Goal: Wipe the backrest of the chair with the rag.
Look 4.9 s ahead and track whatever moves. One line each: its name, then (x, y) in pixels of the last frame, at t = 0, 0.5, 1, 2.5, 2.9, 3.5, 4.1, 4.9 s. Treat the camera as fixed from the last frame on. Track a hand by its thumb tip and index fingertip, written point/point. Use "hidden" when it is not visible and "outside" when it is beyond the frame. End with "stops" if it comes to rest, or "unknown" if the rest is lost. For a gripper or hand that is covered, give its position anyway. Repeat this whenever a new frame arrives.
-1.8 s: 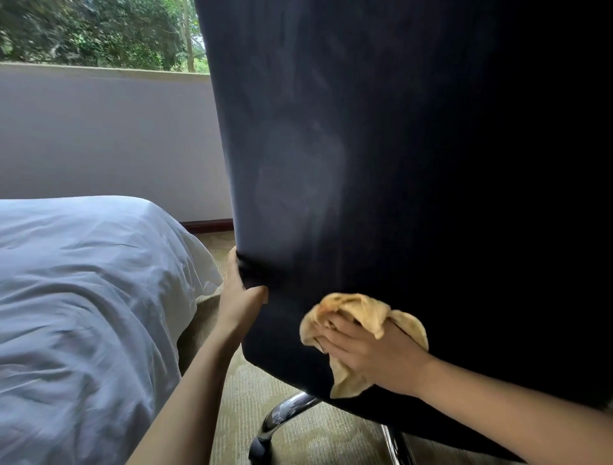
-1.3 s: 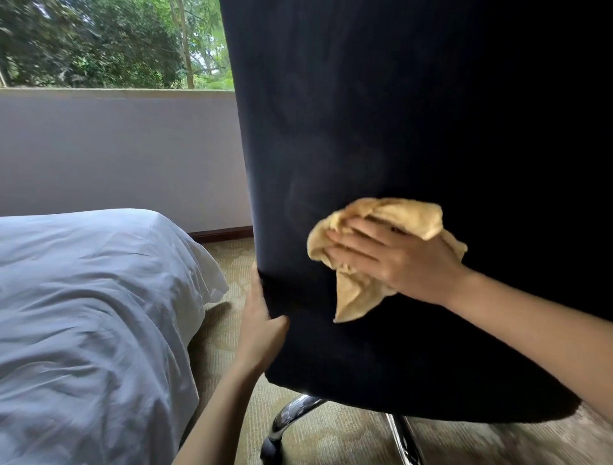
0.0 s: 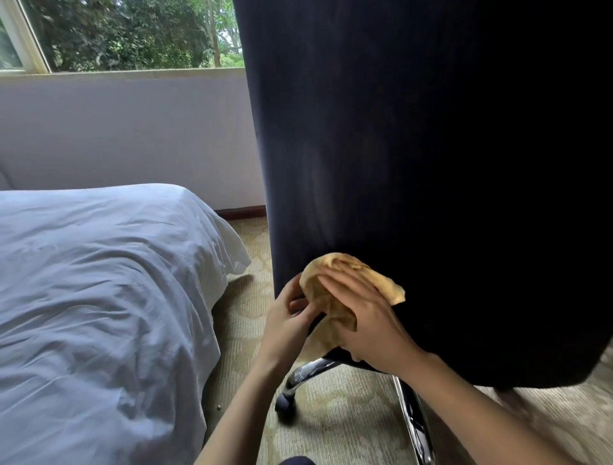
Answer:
yellow rag: (337, 292) (284, 318) (286, 319) (358, 121) (348, 186) (391, 199) (330, 111) (402, 275)
black office chair: (431, 192) (431, 192) (431, 192) (418, 180) (401, 174) (424, 160) (406, 181) (432, 198)
left hand: (325, 300)/(324, 282) (270, 255)/(299, 241) (222, 259)/(239, 240) (296, 267)/(272, 212) (286, 276)/(270, 216) (285, 280)/(268, 219) (279, 286)/(271, 222) (298, 310)/(278, 244)
right hand: (335, 315)/(318, 272) (332, 297)/(324, 279) (313, 320)/(315, 315) (311, 128)/(290, 108) (297, 201)/(291, 202) (345, 216)/(332, 217) (276, 129)/(267, 133) (367, 287)/(349, 287)

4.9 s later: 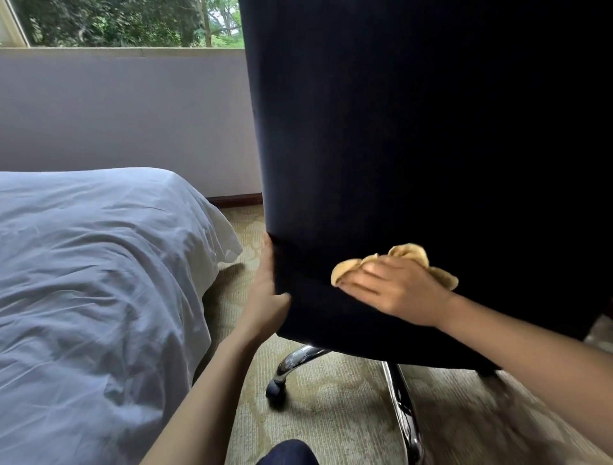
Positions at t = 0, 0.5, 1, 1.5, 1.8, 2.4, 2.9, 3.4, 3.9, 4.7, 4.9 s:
yellow rag: (397, 261) (352, 160) (355, 328) (386, 225) (343, 216) (387, 338) (369, 228) (383, 340) (439, 247) (394, 327) (438, 349)
black office chair: (431, 182) (417, 196) (394, 222) (407, 208) (400, 220) (398, 222) (399, 211) (401, 223) (416, 210) (408, 217) (412, 214)
left hand: (292, 295)/(272, 228) (270, 308)/(270, 238) (262, 310)/(270, 240) (269, 310)/(273, 241) (264, 314)/(271, 240) (266, 310)/(269, 239) (265, 311)/(271, 239) (291, 313)/(293, 246) (310, 309)/(308, 241) (308, 307)/(308, 242) (324, 308)/(321, 243)
right hand: (362, 273)/(344, 272) (320, 160)/(298, 149) (328, 339)/(311, 339) (352, 233)/(333, 228) (313, 222)/(297, 213) (363, 344)/(346, 346) (342, 229)/(326, 221) (357, 357)/(338, 353) (407, 252)/(388, 249) (362, 333)/(347, 330) (404, 353)/(388, 355)

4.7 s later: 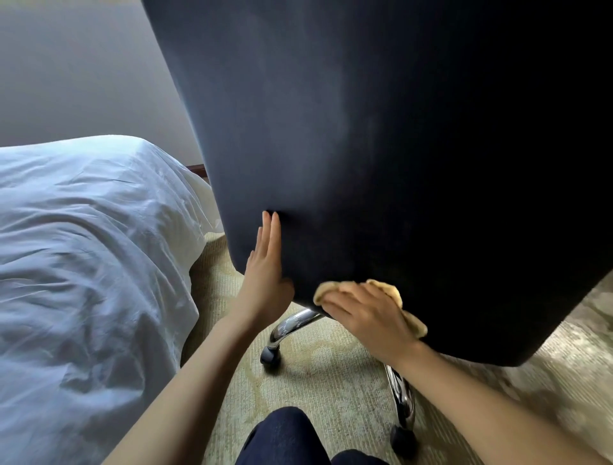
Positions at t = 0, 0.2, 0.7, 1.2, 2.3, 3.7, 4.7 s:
yellow rag: (375, 297) (422, 318) (467, 179) (400, 282) (353, 65) (521, 117) outside
black office chair: (388, 173) (392, 169) (395, 145) (391, 167) (399, 169) (386, 130) (383, 118)
left hand: (278, 281)/(273, 209) (295, 282)/(287, 210) (308, 280)/(298, 211) (303, 282)/(296, 211) (290, 279)/(292, 204) (357, 255)/(330, 181) (358, 259)/(329, 185)
right hand: (341, 305)/(325, 302) (385, 324)/(369, 326) (418, 183)/(388, 180) (366, 284)/(346, 279) (304, 96)/(284, 95) (463, 156)/(426, 148) outside/(588, 66)

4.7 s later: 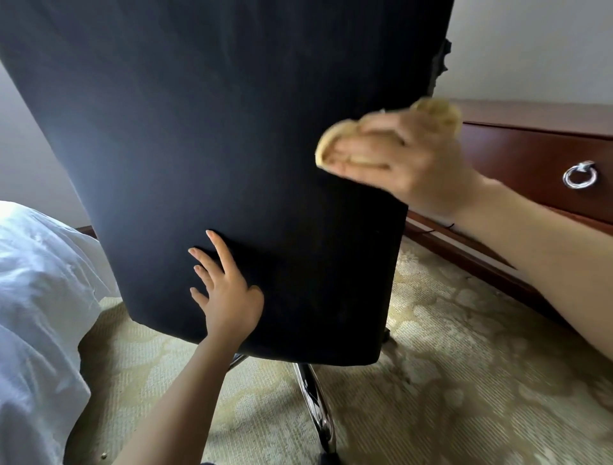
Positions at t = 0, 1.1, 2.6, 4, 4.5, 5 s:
yellow rag: (388, 129) (419, 233) (271, 303) (190, 156) (127, 146) (258, 299)
black office chair: (244, 177) (248, 191) hidden (272, 172) (255, 144) (253, 150)
right hand: (352, 151)/(328, 151) (401, 251)/(381, 255) (260, 340)/(253, 336) (182, 146)/(176, 161) (135, 153)/(129, 159) (259, 299)/(264, 303)

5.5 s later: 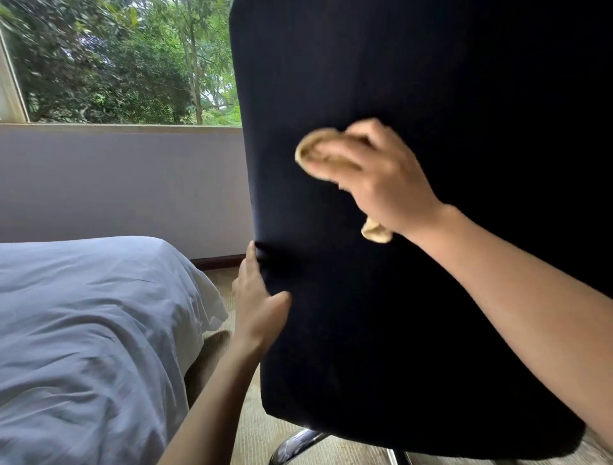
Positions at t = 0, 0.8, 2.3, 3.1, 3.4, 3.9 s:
yellow rag: (328, 158) (308, 373) hidden (425, 304) (421, 83) outside
black office chair: (426, 249) (402, 248) (381, 274) (483, 177) outside outside
left hand: (283, 301)/(262, 244) (262, 321)/(253, 258) (283, 375)/(272, 309) (378, 223)/(353, 153) (393, 38)/outside outside
right hand: (332, 160)/(305, 156) (319, 384)/(311, 389) (299, 384)/(287, 387) (442, 306)/(416, 319) (439, 86)/(410, 118) outside

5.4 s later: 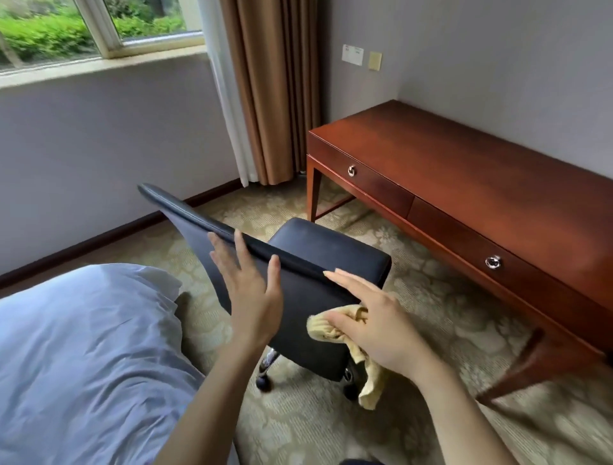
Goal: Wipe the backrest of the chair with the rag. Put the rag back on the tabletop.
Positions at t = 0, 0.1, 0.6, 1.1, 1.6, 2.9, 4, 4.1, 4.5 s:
yellow rag: (350, 340) (350, 346) (296, 345) (286, 339) (463, 285) outside hidden hidden hidden
black office chair: (297, 283) (301, 282) (294, 269) (288, 269) (287, 277) (287, 277) hidden hidden hidden
left hand: (276, 256)/(241, 227) (292, 256)/(244, 228) (239, 263)/(202, 229) (230, 252)/(198, 217) (467, 266)/(457, 240) unknown
right hand: (325, 312)/(321, 270) (326, 318)/(321, 279) (267, 320)/(258, 275) (262, 308)/(251, 279) (470, 252)/(457, 247) unknown

